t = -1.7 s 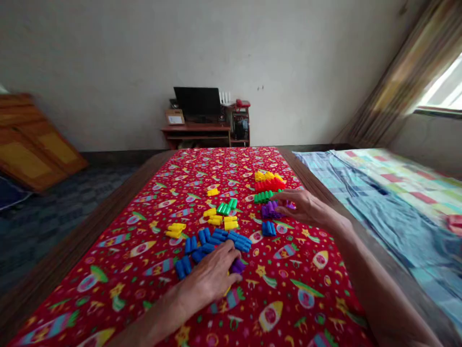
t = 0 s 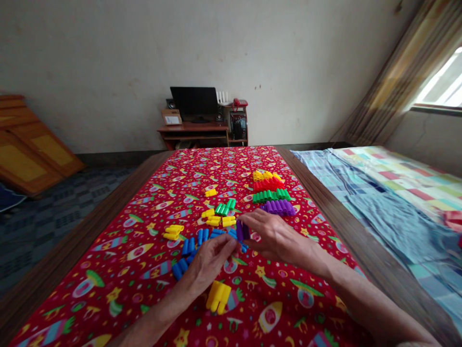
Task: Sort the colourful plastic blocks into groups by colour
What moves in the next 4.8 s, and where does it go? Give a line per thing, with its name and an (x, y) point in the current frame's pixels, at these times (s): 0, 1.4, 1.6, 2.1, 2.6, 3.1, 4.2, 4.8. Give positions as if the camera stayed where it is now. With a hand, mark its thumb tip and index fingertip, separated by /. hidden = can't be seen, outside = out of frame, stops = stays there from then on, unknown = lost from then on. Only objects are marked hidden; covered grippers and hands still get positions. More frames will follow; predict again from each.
purple block: (243, 230) (295, 210) stops
blue block: hidden (238, 236) (235, 240) (238, 240) (238, 240) (235, 240) (278, 229) (280, 229)
blue block: hidden (225, 240) (221, 238) (222, 240) (216, 241) (220, 245) (239, 246) (253, 244)
left hand: (238, 239)/(237, 253) (232, 244)/(235, 234) (229, 239)/(230, 231) (232, 242)/(225, 240) (224, 242)/(226, 226) (234, 246)/(231, 254) (242, 257)/(244, 244) (244, 262)/(251, 250)
right hand: (247, 240)/(240, 226) (245, 247)/(237, 239) (237, 242)/(226, 233) (243, 237)/(234, 237) (248, 236)/(239, 230) (235, 258)/(229, 238) (284, 237)/(280, 232) (265, 256)/(255, 232)

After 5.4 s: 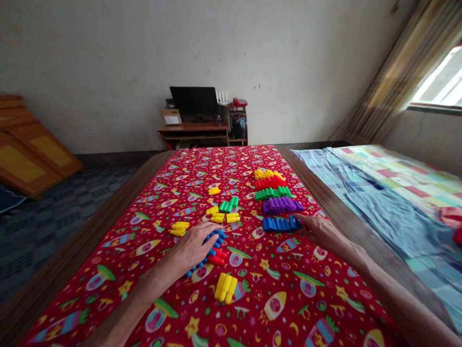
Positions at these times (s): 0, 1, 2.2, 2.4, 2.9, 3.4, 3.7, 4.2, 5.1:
yellow block: (233, 218) hidden (223, 226) (221, 216) (259, 160) (264, 170) (264, 169) (268, 169) (274, 167)
blue block: (219, 234) (213, 232) (205, 228) (208, 235) (214, 240) (216, 242) (215, 240) (216, 242) (218, 244)
left hand: (217, 233)/(225, 230) (218, 235)/(219, 234) (221, 222)/(218, 231) (217, 218)/(215, 229) (219, 222)/(224, 230) (221, 224)/(226, 233) (222, 223)/(226, 230) (223, 225)/(228, 234) (223, 229)/(228, 236)
right hand: (302, 229)/(294, 224) (236, 226)/(228, 223) (223, 223)/(229, 226) (222, 226)/(217, 211) (260, 166)/(258, 161) (268, 172)/(261, 166) (266, 172)/(262, 168) (262, 170)/(269, 167) (271, 163)/(275, 162)

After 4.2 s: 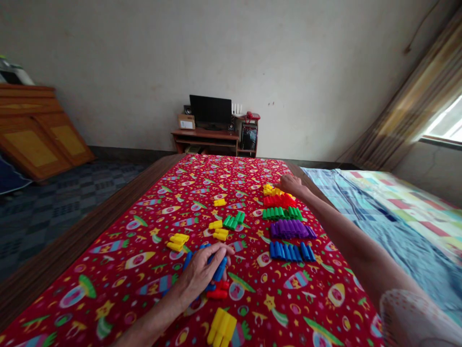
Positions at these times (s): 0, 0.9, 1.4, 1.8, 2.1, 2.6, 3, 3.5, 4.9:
yellow block: (279, 186) (286, 185) (286, 189) (289, 192) stops
blue block: (219, 268) (220, 269) (221, 268) (220, 268) (220, 269) (220, 268) (221, 268) (216, 242) hidden
left hand: (229, 247)/(232, 257) (227, 250)/(232, 259) (227, 249)/(230, 258) (228, 249)/(232, 257) (228, 250)/(232, 259) (228, 250)/(232, 259) (227, 250)/(231, 259) (217, 245)/(218, 227) unknown
right hand: (273, 186)/(280, 184) (282, 180)/(287, 179) (285, 184)/(287, 187) (275, 178)/(277, 179) (264, 188)/(261, 186) (266, 186)/(265, 186) (271, 190)/(269, 188) (267, 179)/(265, 183) (227, 254)/(221, 244)

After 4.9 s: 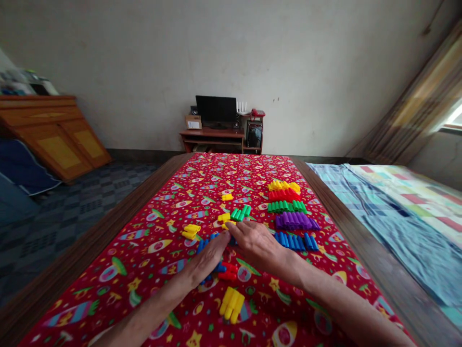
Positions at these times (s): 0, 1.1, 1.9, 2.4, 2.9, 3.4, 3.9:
blue block: hidden (231, 228) (245, 213) (242, 217) (299, 229) (306, 239) (312, 242)
blue block: hidden hidden hidden hidden (211, 243) (214, 240) (248, 260)
right hand: (235, 241)/(229, 232) (239, 237)/(232, 226) (250, 221)/(244, 206) (248, 230)/(246, 209) (304, 240)/(298, 226) (302, 246)/(297, 234) (254, 268)/(244, 255)

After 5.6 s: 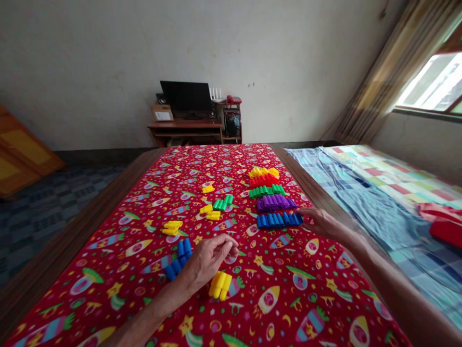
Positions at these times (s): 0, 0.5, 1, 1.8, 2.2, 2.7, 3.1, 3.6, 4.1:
blue block: (185, 249) (192, 244) (199, 239) (231, 247) (292, 208) (287, 219) (296, 223) stops
blue block: (173, 270) (173, 270) (173, 270) (173, 270) (174, 272) (185, 271) (215, 235) (230, 233) hidden
blue block: (189, 265) (189, 265) (189, 265) (189, 265) (189, 265) (195, 261) (220, 229) (217, 233) (214, 237)
blue block: (204, 257) (204, 257) (204, 257) (204, 257) (204, 257) (204, 257) (224, 244) (225, 245) hidden
red block: (216, 259) (216, 259) (216, 259) (216, 259) (216, 259) (216, 259) (226, 259) (228, 260) (224, 242)
left hand: (234, 243)/(237, 251) (213, 245)/(218, 236) (209, 231)/(209, 228) (222, 244)/(218, 218) (184, 275)/(187, 251) (200, 267)/(202, 246) (221, 234)/(224, 219) (222, 228)/(228, 213) (224, 237)/(226, 229)
right hand: (303, 222)/(295, 218) (299, 221)/(290, 215) (236, 254)/(233, 253) (230, 249)/(219, 244) (290, 213)/(279, 204) (291, 220)/(278, 213) (251, 233)/(249, 238) (234, 237)/(232, 234) (243, 243)/(228, 243)

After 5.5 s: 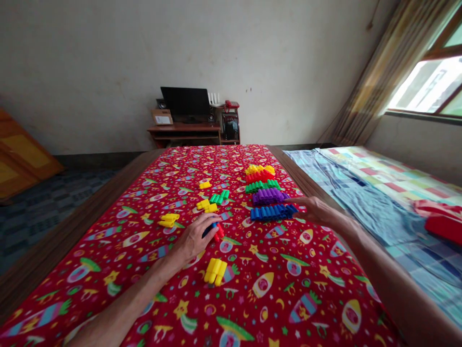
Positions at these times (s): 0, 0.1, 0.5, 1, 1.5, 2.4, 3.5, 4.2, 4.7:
blue block: (209, 228) (209, 228) (209, 230) (210, 229) (210, 229) (217, 219) (220, 222) (269, 204) (275, 209)
blue block: hidden hidden hidden hidden hidden (207, 231) hidden (198, 229) (201, 226)
left hand: (217, 227)/(221, 222) (217, 227)/(222, 222) (217, 227)/(222, 222) (217, 227)/(222, 222) (216, 227)/(222, 222) (216, 225)/(207, 201) (218, 224)/(221, 216) (202, 233)/(207, 223) (201, 231)/(208, 220)
right hand: (294, 214)/(283, 203) (292, 212)/(282, 204) (284, 214)/(278, 214) (282, 216)/(278, 211) (282, 218)/(278, 211) (218, 222)/(214, 213) (224, 233)/(218, 219) (272, 211)/(266, 201) (276, 214)/(270, 208)

